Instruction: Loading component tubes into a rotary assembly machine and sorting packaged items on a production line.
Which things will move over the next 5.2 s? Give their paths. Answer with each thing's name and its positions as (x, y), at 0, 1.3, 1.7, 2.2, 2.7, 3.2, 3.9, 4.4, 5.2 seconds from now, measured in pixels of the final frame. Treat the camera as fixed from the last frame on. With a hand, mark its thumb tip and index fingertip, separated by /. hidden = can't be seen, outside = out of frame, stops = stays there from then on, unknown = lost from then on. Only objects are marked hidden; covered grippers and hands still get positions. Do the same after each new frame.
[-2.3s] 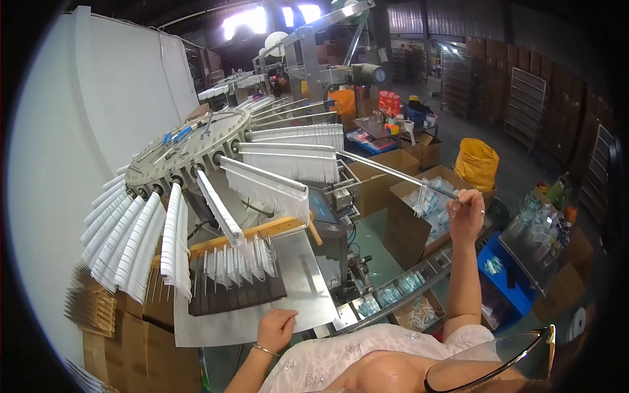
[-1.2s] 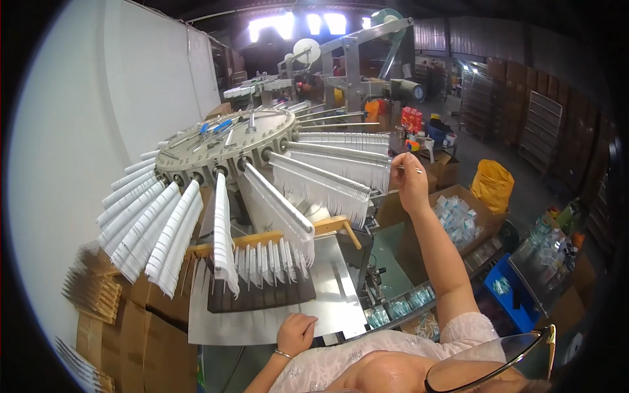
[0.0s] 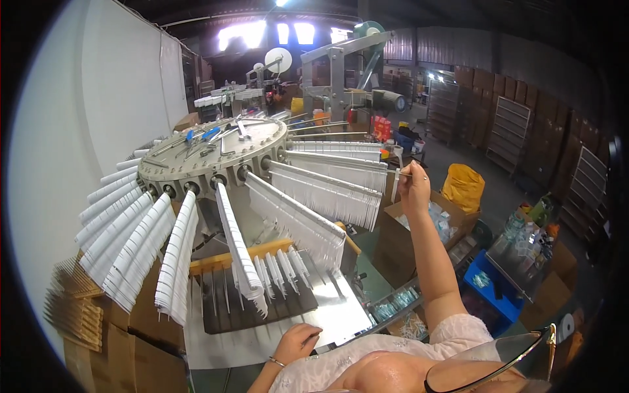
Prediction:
long thin metal rod: (385, 171) (399, 309) (351, 338) (353, 321) (341, 322) (346, 302) (298, 357) (268, 357) (280, 344)
bunch of white hanging strips: (265, 273) (265, 273) (265, 273) (265, 273) (265, 273) (265, 273) (265, 273) (263, 276) (265, 316)
single small white strip: hidden hidden hidden (378, 183) (399, 184) (359, 303) hidden hidden hidden
left hand: (318, 336)/(320, 331) (355, 332)/(369, 312) (314, 354)/(326, 340) (313, 346)/(320, 331) (308, 344)/(315, 327) (308, 334)/(312, 313) (269, 321)/(274, 312) (240, 263)/(242, 268) (263, 277)/(271, 274)
right hand: (417, 161)/(409, 173) (440, 286)/(426, 302) (403, 217)/(396, 213) (381, 177)/(379, 178) (393, 194)/(390, 196) (361, 315)/(365, 305) outside (292, 390)/(288, 385) (304, 372)/(298, 367)

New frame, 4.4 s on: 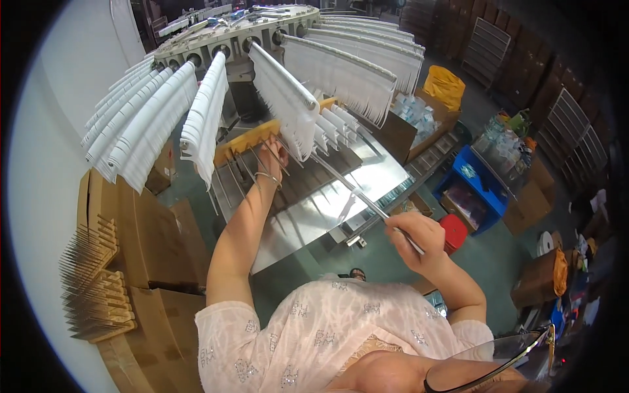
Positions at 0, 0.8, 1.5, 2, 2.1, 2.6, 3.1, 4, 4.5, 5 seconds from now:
long thin metal rod: (364, 198) (363, 189) (363, 171) (386, 190) (404, 205) (424, 190) (452, 150) (416, 84) (418, 82) (414, 77)
bunch of white hanging strips: (309, 140) (332, 170) (343, 159) (390, 197) (404, 210) (427, 192) (459, 150) (419, 82) (423, 84) (417, 77)
left hand: (277, 138)/(280, 142) (303, 147)/(310, 144) (306, 145)/(307, 118) (337, 181)/(346, 152) (347, 181)/(361, 159) (381, 198)/(375, 195) (434, 149)/(433, 135) (422, 117)/(427, 121) (388, 75)/(388, 69) (378, 78)/(376, 76)
right hand: (395, 230)/(393, 222) (391, 213)/(387, 207) (387, 203)/(385, 192) (450, 228)/(445, 225) (463, 230)/(459, 227) (470, 180)/(467, 177) (484, 148)/(481, 146) (428, 127)/(428, 123) (445, 92)/(443, 91) (439, 70)/(435, 71)

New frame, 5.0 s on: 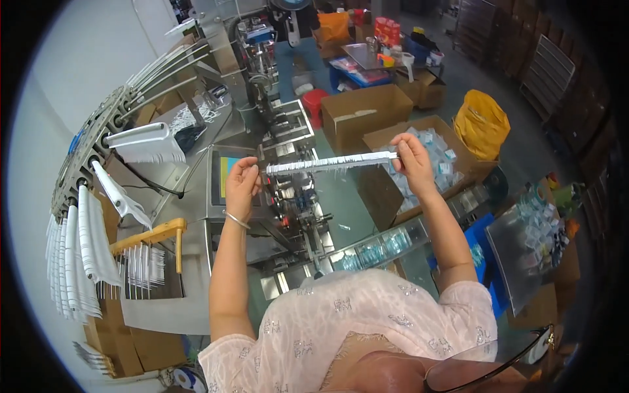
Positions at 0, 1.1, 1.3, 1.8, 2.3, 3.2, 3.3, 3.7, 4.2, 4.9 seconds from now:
long thin metal rod: (332, 161) (275, 68) (259, 64) (198, 82) (196, 85) (207, 81) (208, 81) (219, 77) (293, 62) (243, 229)
bunch of white hanging strips: (332, 164) (261, 76) (245, 74) (152, 113) (140, 119) stops
left hand: (257, 166)/(258, 159) (198, 97)/(200, 79) (181, 101)/(180, 84) (260, 217)/(261, 203) (230, 286)/(230, 281) (223, 295)/(224, 290) (224, 295)/(224, 290) (223, 295)/(224, 290) (220, 298)/(220, 293) (225, 276)/(215, 253)
right hand: (403, 141)/(395, 142) (376, 62)/(358, 64) (353, 46)/(334, 48) (238, 57)/(228, 65) (242, 53)/(230, 71) (253, 50)/(241, 70) (255, 49)/(241, 69) (261, 48)/(249, 66) (378, 48)/(360, 58) (240, 99)/(235, 100)

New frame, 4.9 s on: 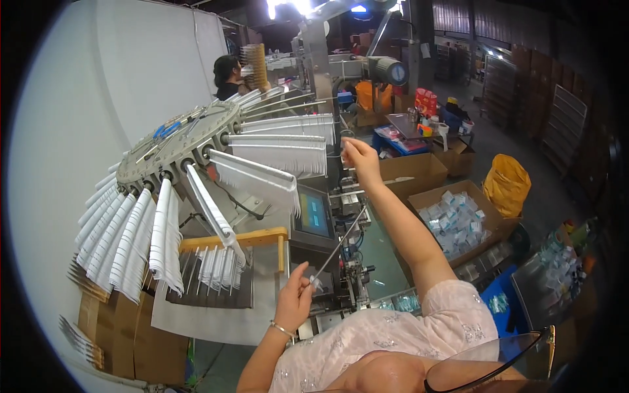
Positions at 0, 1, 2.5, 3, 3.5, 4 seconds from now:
long thin metal rod: (339, 246) (328, 267) (207, 332) (207, 351) (214, 337) (217, 331)
bunch of white hanging strips: (218, 268) (218, 268) (235, 262) (228, 275) (241, 312) (226, 311)
left hand: (311, 287)/(308, 265) (297, 305)/(294, 284) (220, 254)/(228, 250) (220, 304)/(227, 292) (226, 281)/(235, 282) (238, 247)/(238, 253)
right hand: (350, 144)/(343, 144) (354, 267)/(352, 259) (214, 378)/(215, 372) (211, 389)/(209, 385) (224, 366)/(218, 361) (230, 367)/(223, 362)

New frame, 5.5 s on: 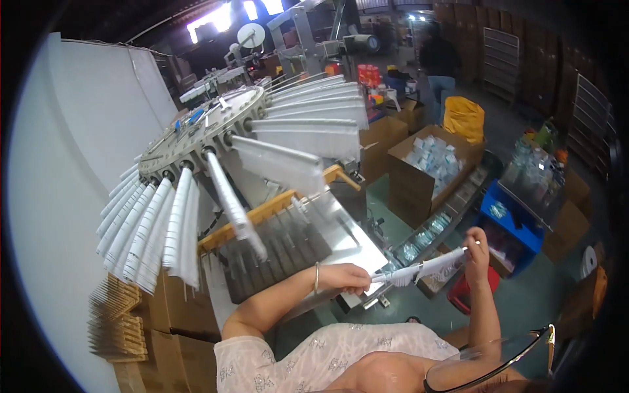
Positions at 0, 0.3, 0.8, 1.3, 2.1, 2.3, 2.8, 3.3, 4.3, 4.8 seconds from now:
long thin metal rod: (418, 265) (431, 203) (401, 146) (419, 149) (396, 121) (386, 113) (344, 74) (313, 79) hidden hidden
bunch of white hanging strips: (425, 269) (429, 207) (392, 149) (416, 164) (393, 138) (382, 130) (332, 93) (277, 109) (274, 102) hidden
left hand: (369, 281)/(366, 288) (404, 243)/(407, 253) (430, 188)/(432, 188) (370, 149)/(372, 143) (361, 134)/(359, 131) (351, 121)/(348, 119) (309, 87)/(308, 75) (355, 139)/(351, 128) (374, 199)/(374, 195) (383, 222)/(381, 220)
right hand: (471, 237)/(470, 231) (472, 187)/(472, 185) (435, 188)/(433, 185) (463, 147)/(460, 148) (424, 104)/(425, 107) (417, 97)/(413, 101) (377, 67)/(372, 69) (329, 70)/(323, 74) (334, 155)/(328, 153) (355, 154)/(352, 146)

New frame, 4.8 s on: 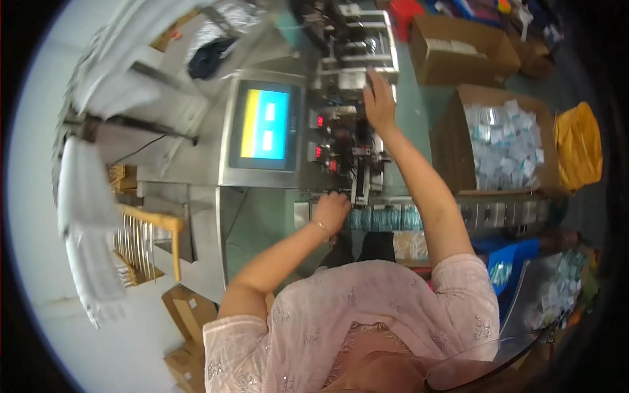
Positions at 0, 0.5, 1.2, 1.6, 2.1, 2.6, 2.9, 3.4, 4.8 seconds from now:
left hand: (343, 209)/(345, 203) (321, 192)/(321, 177) (312, 195)/(318, 187) (316, 196)/(323, 185) (318, 195)/(325, 183) (327, 174)/(325, 164) (326, 151)/(328, 137) (356, 254)/(355, 250) (344, 236)/(344, 236)
right hand: (368, 87)/(371, 71) (330, 16)/(335, 2) (385, 148)/(385, 148) (367, 134)/(365, 132) (366, 136)/(366, 135) (375, 144)/(373, 139) (379, 139)/(374, 127) (382, 131)/(382, 131) (403, 145)/(400, 139)

